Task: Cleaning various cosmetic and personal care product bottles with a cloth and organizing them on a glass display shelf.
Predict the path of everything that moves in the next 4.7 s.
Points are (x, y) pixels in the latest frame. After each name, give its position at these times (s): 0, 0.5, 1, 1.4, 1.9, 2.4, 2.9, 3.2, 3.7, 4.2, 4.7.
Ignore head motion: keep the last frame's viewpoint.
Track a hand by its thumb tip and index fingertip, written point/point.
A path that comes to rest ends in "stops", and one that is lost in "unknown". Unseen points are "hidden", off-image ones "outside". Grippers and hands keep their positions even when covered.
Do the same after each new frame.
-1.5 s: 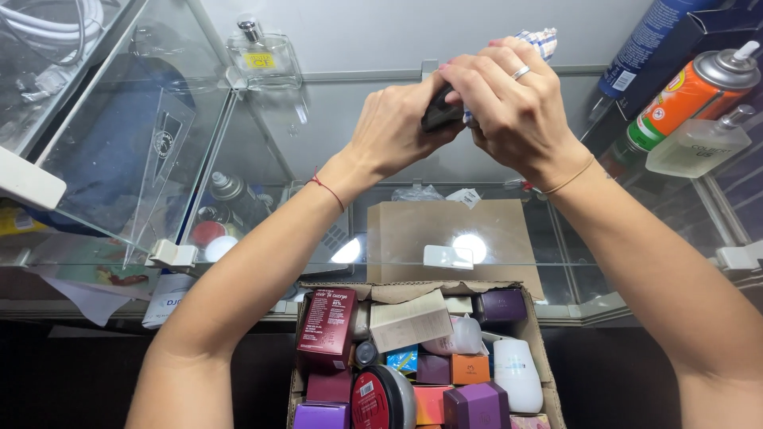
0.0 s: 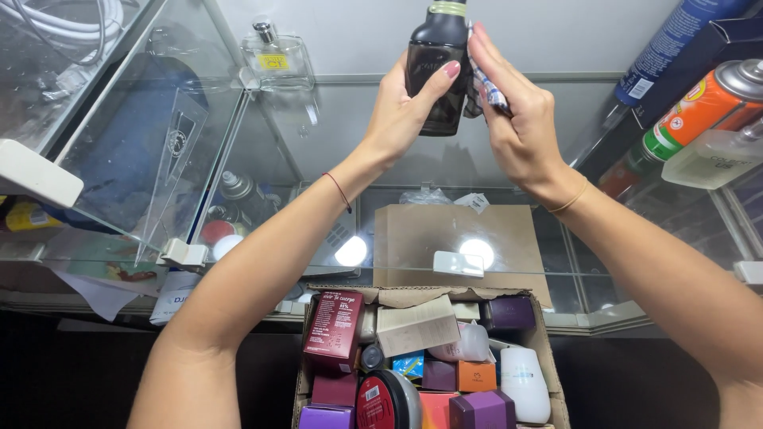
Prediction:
black perfume bottle: (438, 72) (463, 104) (451, 79) (413, 54) (436, 75) (444, 74) (444, 63) (452, 79) (436, 62) (460, 96) (451, 58)
checkered cloth: (488, 86) (513, 59) (499, 52) (451, 90) (494, 56) (470, 65) (444, 106) (486, 60) (461, 94) (478, 75) (458, 103)
left hand: (452, 63)/(451, 54) (478, 97)/(470, 102) (450, 52)/(471, 78) (391, 18)/(439, 31) (412, 42)/(461, 62) (417, 44)/(464, 70) (419, 39)/(479, 76) (437, 50)/(468, 83) (435, 40)/(452, 59) (411, 40)/(481, 60) (428, 33)/(484, 81)
right hand: (482, 87)/(468, 43) (521, 69)/(496, 24) (512, 73)/(481, 35) (460, 130)/(407, 116) (494, 99)/(444, 73) (475, 113)/(427, 95) (446, 156)/(403, 143) (479, 115)/(434, 88) (458, 155)/(415, 129) (475, 116)/(434, 85) (427, 149)/(401, 140)

